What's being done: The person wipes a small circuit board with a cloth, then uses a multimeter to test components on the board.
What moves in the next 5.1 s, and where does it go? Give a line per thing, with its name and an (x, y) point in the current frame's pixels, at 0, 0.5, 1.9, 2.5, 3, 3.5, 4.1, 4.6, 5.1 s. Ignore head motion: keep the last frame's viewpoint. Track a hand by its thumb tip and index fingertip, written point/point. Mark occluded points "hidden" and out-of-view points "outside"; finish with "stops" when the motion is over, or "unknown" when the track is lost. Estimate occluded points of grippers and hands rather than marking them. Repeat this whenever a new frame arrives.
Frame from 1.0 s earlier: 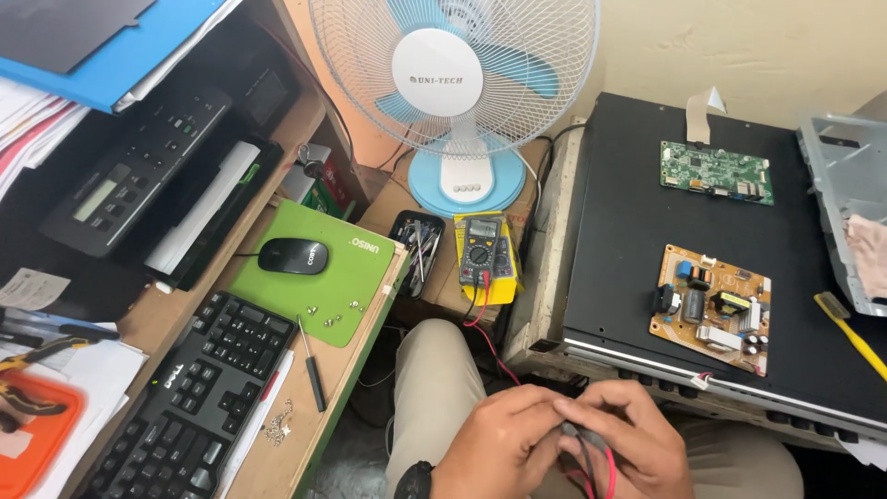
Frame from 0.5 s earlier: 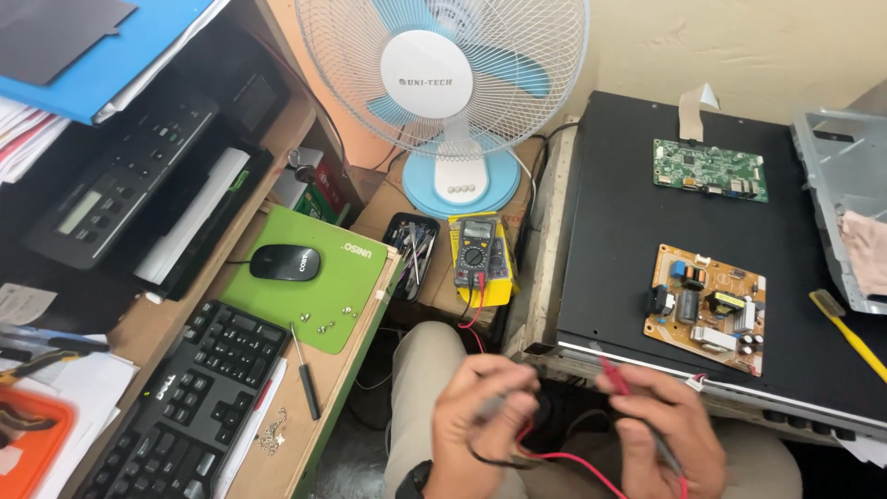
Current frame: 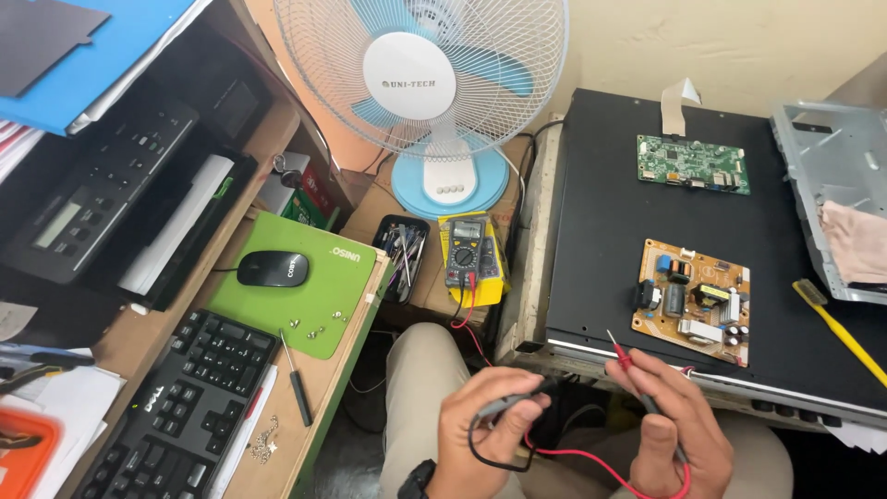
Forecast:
red multimeter probe: (647, 399) (646, 410) (665, 391) (661, 384) (665, 381) stops
black multimeter probe: (506, 402) (511, 399) (612, 367) stops
left hand: (535, 403)/(538, 386) (540, 398)/(542, 384) (632, 352)/(639, 340) (631, 351)/(637, 339) (630, 351)/(640, 340) (632, 345)/(637, 342) (630, 346)/(635, 343) stops
right hand: (654, 413)/(635, 371) (620, 392)/(630, 381) (656, 370)/(655, 346) (654, 359)/(652, 337) (660, 357)/(651, 337) (667, 354)/(656, 337) stops

